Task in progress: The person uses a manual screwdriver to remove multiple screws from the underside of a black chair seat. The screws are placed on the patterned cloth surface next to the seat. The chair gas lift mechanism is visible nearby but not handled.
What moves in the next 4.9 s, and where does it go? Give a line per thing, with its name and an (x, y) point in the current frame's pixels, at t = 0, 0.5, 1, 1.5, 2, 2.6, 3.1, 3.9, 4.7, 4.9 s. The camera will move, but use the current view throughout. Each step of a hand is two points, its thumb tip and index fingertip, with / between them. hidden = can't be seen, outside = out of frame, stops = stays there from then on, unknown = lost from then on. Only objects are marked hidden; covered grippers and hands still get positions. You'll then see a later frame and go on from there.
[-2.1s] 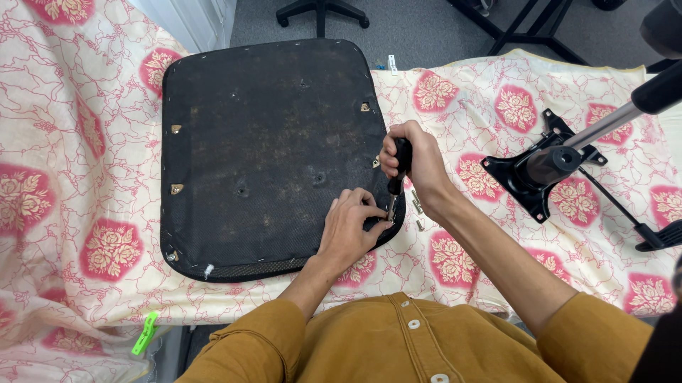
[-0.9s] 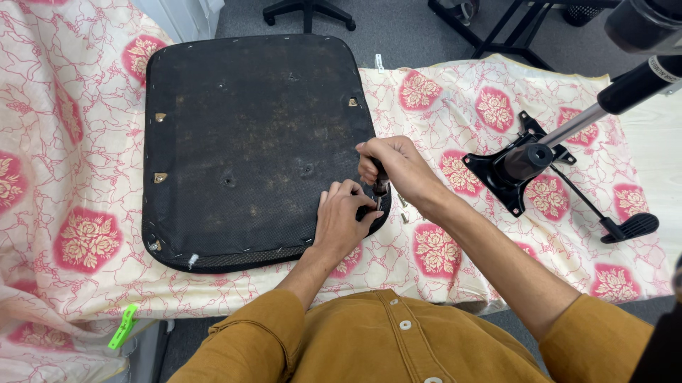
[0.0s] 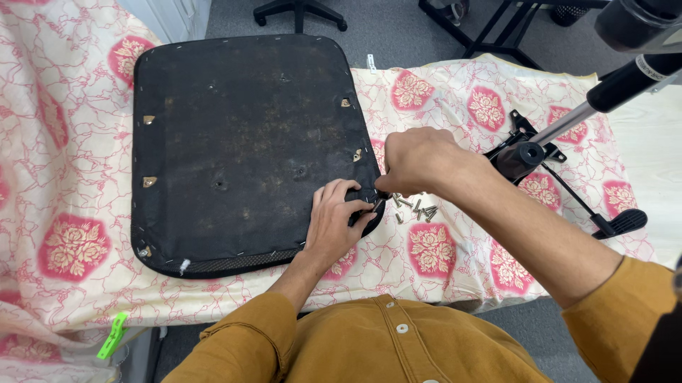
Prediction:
black-handled screwdriver: (382, 195) (381, 190) (384, 176) (381, 187) (380, 164) (383, 175) stops
right hand: (384, 187)/(408, 188) (389, 188)/(391, 181) (382, 152)/(413, 178) (378, 179)/(398, 178) (364, 145)/(363, 148) (403, 144)/(379, 157) (405, 142)/(371, 178) (404, 146)/(377, 152) (397, 150)/(387, 154) (404, 149)/(376, 156)

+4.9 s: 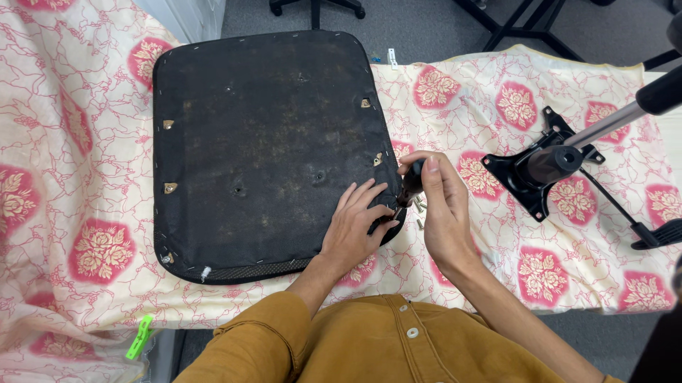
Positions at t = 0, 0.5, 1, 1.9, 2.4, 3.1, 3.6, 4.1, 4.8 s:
right hand: (432, 160)/(402, 165) (441, 154)/(401, 172) (430, 156)/(412, 166) (441, 154)/(406, 167) (419, 161)/(403, 169) (445, 150)/(402, 168) (418, 151)/(394, 160) (417, 153)/(399, 170) (413, 154)/(388, 170)

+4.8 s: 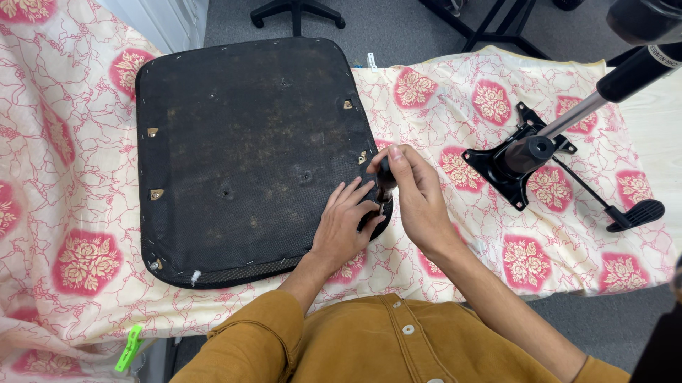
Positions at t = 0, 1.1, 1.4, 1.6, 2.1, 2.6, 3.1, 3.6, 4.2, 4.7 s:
left hand: (381, 220)/(376, 212) (391, 209)/(386, 207) (392, 209)/(388, 210) stops
right hand: (397, 152)/(374, 169) (411, 145)/(386, 163) (414, 142)/(385, 165) (420, 141)/(393, 161) (423, 147)/(391, 166) (408, 154)/(393, 155) (406, 154)/(387, 154) (411, 156)/(383, 163) (408, 158)/(393, 160) (396, 166)/(397, 158)

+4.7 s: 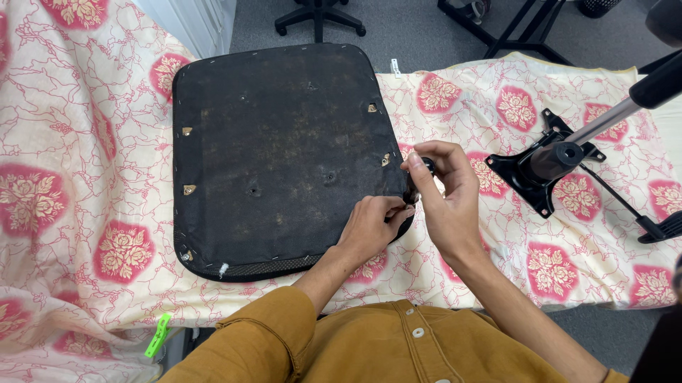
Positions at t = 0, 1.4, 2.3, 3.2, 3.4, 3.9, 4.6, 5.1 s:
right hand: (416, 161)/(416, 154) (426, 151)/(406, 148) (427, 150)/(402, 151) (432, 143)/(410, 144) (433, 137)/(425, 140) (421, 141)/(419, 144) (412, 147)/(407, 148) (436, 138)/(417, 145)

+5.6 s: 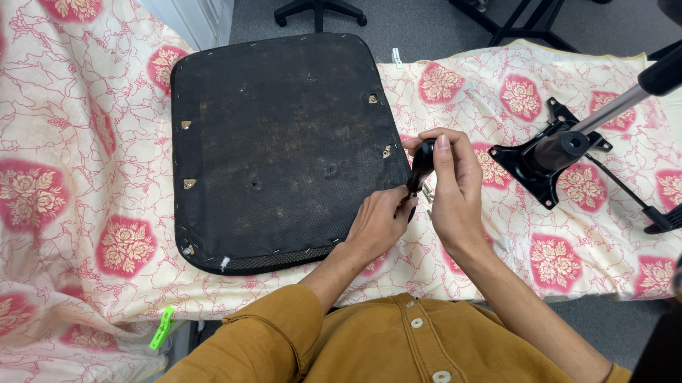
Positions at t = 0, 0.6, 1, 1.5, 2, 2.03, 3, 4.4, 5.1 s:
black-handled screwdriver: (420, 168) (420, 171) (420, 176) (417, 171) (414, 170) (415, 169) (416, 171) (411, 174) (434, 172)
left hand: (414, 199)/(406, 203) (411, 201)/(406, 203) (415, 200)/(406, 198) (414, 201)/(405, 205) (415, 201)/(406, 205) (415, 201)/(406, 206) (411, 206)/(407, 208) (415, 211)/(405, 209) (416, 212)/(420, 208)
right hand: (443, 139)/(421, 139) (444, 144)/(415, 149) (440, 146)/(420, 152) (441, 141)/(416, 143) (430, 143)/(401, 147) (432, 141)/(402, 145) (427, 140)/(406, 145) (410, 146)/(409, 148) (463, 129)/(427, 145)

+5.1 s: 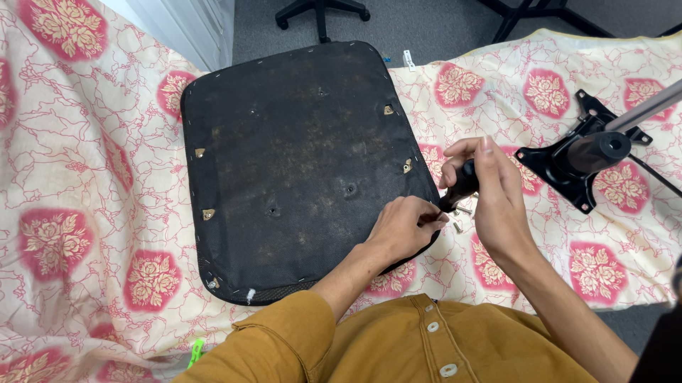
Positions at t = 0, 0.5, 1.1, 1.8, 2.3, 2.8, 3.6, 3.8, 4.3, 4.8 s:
left hand: (440, 223)/(443, 217) (438, 224)/(441, 219) (448, 224)/(437, 218) (457, 222)/(443, 217) (459, 219)/(440, 225) (457, 218)/(437, 230) (458, 222)/(443, 228) (458, 221)/(444, 224) (452, 221)/(450, 222) (454, 224)/(445, 224)
right hand: (487, 141)/(448, 158) (468, 156)/(446, 152) (494, 139)/(463, 159) (463, 157)/(447, 163) (457, 162)/(444, 161) (462, 168)/(442, 177) (472, 162)/(450, 160) (472, 164)/(458, 168) (488, 158)/(458, 174) (473, 163)/(464, 165)

